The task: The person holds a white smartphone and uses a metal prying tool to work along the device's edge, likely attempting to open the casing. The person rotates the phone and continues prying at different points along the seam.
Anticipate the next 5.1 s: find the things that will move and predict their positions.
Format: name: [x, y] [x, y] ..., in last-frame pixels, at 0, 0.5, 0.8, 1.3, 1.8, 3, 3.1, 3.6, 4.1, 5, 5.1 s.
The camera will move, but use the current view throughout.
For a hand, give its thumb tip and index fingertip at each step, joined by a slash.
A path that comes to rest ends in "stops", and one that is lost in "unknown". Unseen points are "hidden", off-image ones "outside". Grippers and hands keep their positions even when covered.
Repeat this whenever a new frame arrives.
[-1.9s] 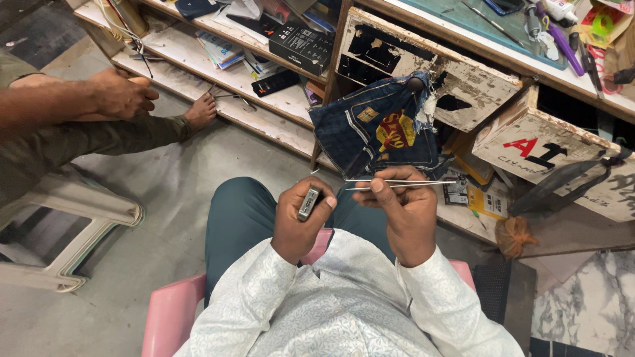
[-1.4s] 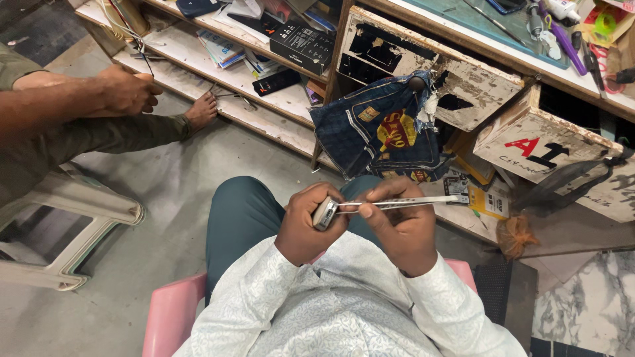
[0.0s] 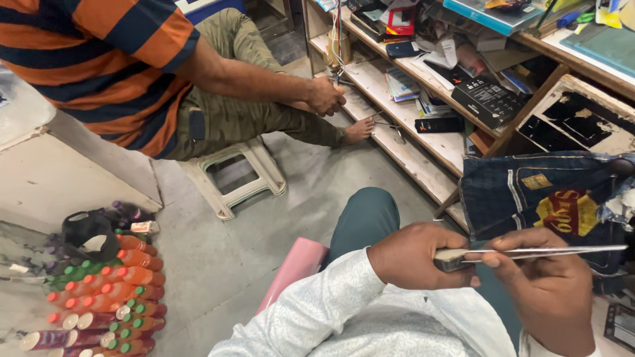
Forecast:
metal tweezers (prying tool): [541, 253] [560, 262] [553, 276] [543, 285] [529, 264] [594, 276] [593, 275] [570, 279] [556, 287] [548, 274] [551, 277]
left hand: [476, 287]/[452, 273] [478, 281]/[466, 271] [475, 284]/[465, 264] [473, 286]/[468, 264] [474, 286]/[465, 269] [486, 303]/[469, 281] [485, 305]/[469, 281] [489, 307]/[464, 278] [488, 306]/[464, 278] [490, 305]/[471, 281] [490, 305]/[470, 282]
right hand: [495, 257]/[502, 247] [509, 260]/[516, 252] [510, 269]/[512, 265] [492, 275]/[499, 269] [489, 265]/[488, 265] [538, 274]/[537, 260] [537, 274]/[537, 260] [519, 279]/[526, 267] [501, 285]/[507, 274] [499, 277]/[506, 267] [498, 278]/[506, 268]

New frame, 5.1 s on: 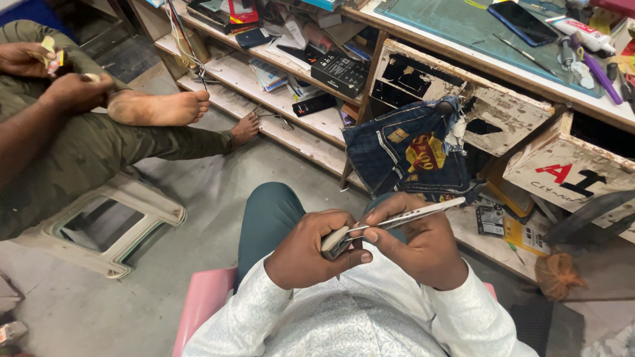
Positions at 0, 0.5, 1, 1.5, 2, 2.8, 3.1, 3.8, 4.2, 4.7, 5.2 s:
metal tweezers (prying tool): [405, 217] [394, 209] [409, 216] [406, 227] [395, 236] [402, 220] [403, 223] [394, 207] [399, 220] [387, 212] [394, 220]
right hand: [370, 235]/[373, 223] [368, 232]/[369, 221] [380, 233]/[383, 224] [370, 243]/[372, 235] [359, 249]/[363, 239] [367, 237]/[370, 227] [363, 238]/[367, 229] [373, 224]/[372, 217] [367, 238]/[370, 231] [362, 232]/[361, 229] [364, 238]/[366, 228]

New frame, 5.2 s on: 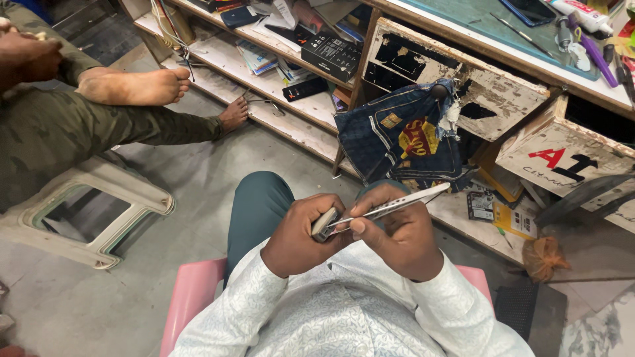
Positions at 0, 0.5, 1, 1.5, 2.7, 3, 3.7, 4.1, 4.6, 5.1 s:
metal tweezers (prying tool): [388, 207] [389, 212] [384, 193] [398, 205] [390, 201] [393, 196] [395, 203] [394, 214] [388, 213] [387, 220]
right hand: [356, 226]/[359, 216] [348, 231]/[353, 220] [363, 211]/[360, 205] [368, 218]/[369, 211] [352, 216]/[355, 207] [362, 216]/[362, 207] [364, 217]/[364, 211] [356, 225]/[359, 218] [351, 224]/[354, 215] [353, 229]/[353, 219]

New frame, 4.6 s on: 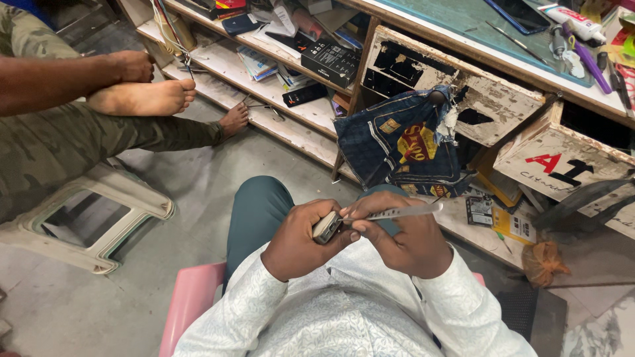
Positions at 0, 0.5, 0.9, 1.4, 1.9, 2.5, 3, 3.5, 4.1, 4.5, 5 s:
metal tweezers (prying tool): [391, 213] [390, 221] [394, 198] [394, 216] [390, 194] [391, 208] [390, 212] [400, 205] [395, 220] [381, 215] [398, 211]
right hand: [355, 225]/[357, 216] [356, 229]/[356, 220] [365, 217]/[364, 209] [356, 227]/[357, 218] [366, 210]/[363, 207] [356, 222]/[356, 216] [354, 223]/[356, 216] [366, 221]/[363, 216] [355, 230]/[357, 224] [351, 229]/[352, 225] [361, 226]/[363, 221]

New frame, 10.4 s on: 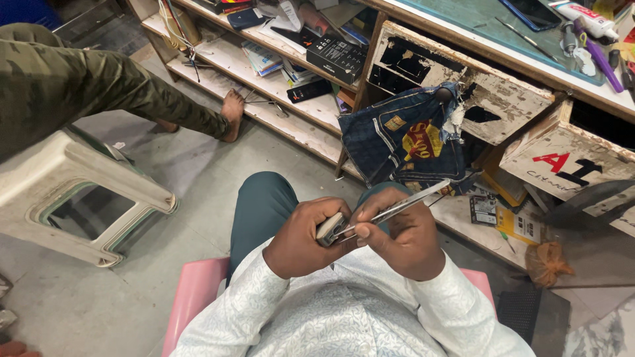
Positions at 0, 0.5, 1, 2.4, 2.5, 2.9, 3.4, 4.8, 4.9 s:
metal tweezers (prying tool): [393, 209] [395, 233] [393, 204] [389, 204] [388, 205] [387, 211] [387, 210] [412, 223] [410, 231]
right hand: [361, 229]/[367, 220] [352, 240]/[359, 230] [362, 226]/[367, 219] [357, 226]/[363, 219] [359, 224]/[363, 217] [351, 230]/[358, 222] [350, 231]/[358, 223] [366, 230]/[374, 226] [365, 233]/[371, 229]

